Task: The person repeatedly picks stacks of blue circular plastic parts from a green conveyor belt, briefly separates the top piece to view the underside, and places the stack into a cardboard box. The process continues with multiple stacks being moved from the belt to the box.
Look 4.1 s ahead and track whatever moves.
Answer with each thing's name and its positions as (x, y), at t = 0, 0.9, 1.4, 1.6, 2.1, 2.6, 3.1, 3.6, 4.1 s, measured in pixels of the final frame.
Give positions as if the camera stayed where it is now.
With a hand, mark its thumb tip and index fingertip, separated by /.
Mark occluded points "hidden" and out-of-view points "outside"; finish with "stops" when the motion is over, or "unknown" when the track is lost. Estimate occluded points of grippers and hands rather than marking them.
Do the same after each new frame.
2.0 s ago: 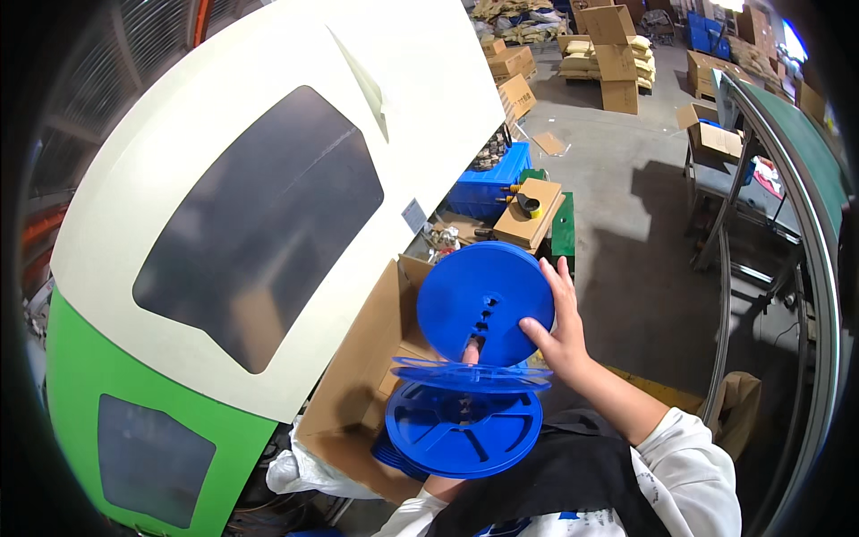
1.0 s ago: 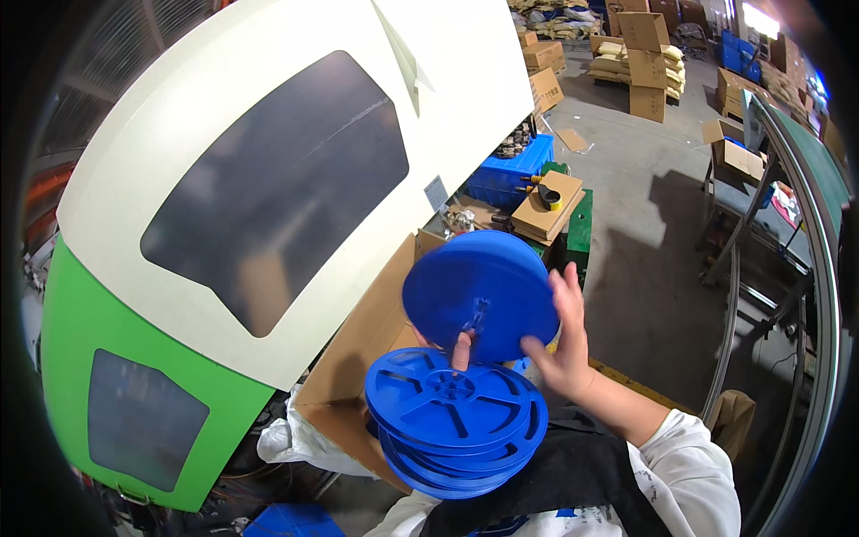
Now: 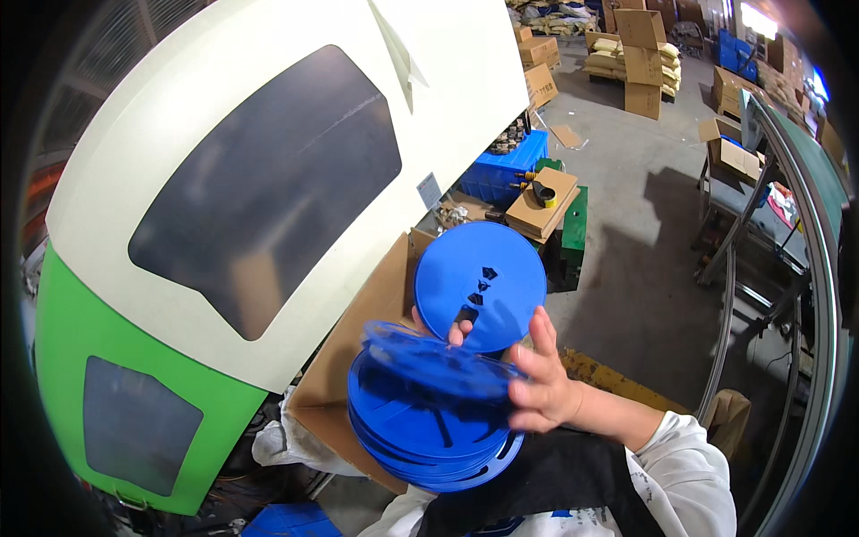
tall stack of blue plastic discs: (454, 360) (444, 354) (450, 362) (460, 379) (498, 387) (439, 330) (438, 339) (416, 340) (433, 331)
left hand: (452, 350)/(448, 322) (444, 357)/(439, 339) (445, 350)/(454, 330) (461, 356)/(473, 341) (480, 404)/(466, 377) (444, 362)/(468, 343) (464, 369)/(478, 340) (476, 385)/(499, 373) (491, 357)/(509, 352)
right hand: (510, 398)/(515, 357) (528, 311)/(543, 261) (576, 284)/(553, 247) (576, 291)/(544, 278) (560, 347)/(535, 340) (453, 309)/(453, 288) (420, 335)/(435, 324) (436, 323)/(437, 317) (597, 369)/(600, 354)

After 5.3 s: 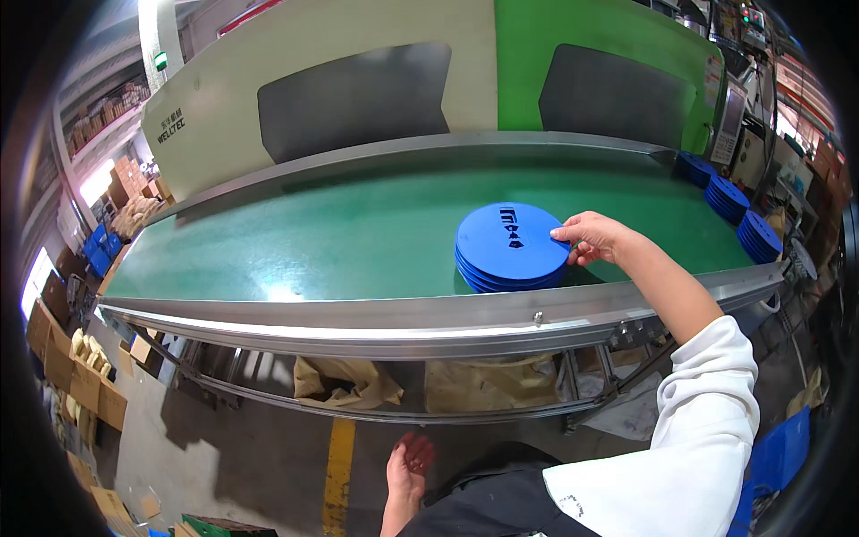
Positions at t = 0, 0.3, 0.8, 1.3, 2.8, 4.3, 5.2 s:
short stack of blue plastic discs: (510, 243) (508, 231) (388, 429) (407, 460) outside outside outside
left hand: (400, 443)/(409, 435) (388, 442)/(397, 435) (304, 420)/(335, 400) (374, 463)/(374, 451) outside outside outside
right hand: (551, 232)/(559, 238) (547, 216)/(552, 213) (421, 388)/(410, 363) (405, 418)/(402, 393) outside outside outside

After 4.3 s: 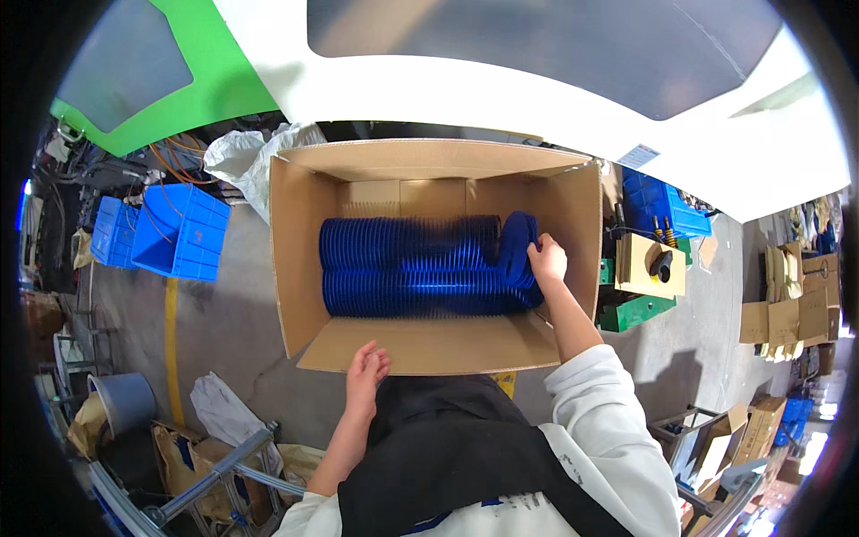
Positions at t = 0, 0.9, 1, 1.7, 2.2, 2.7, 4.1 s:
left hand: (375, 353)/(376, 341) (375, 333)/(378, 321) (373, 335)/(376, 323) (442, 347)/(453, 338) (391, 487)/(398, 495) (355, 506)/(357, 509) (342, 518)/(346, 518)
right hand: (531, 243)/(539, 245) (519, 248)/(536, 235) (519, 247)/(542, 230) (521, 399)/(543, 386) outside outside unknown

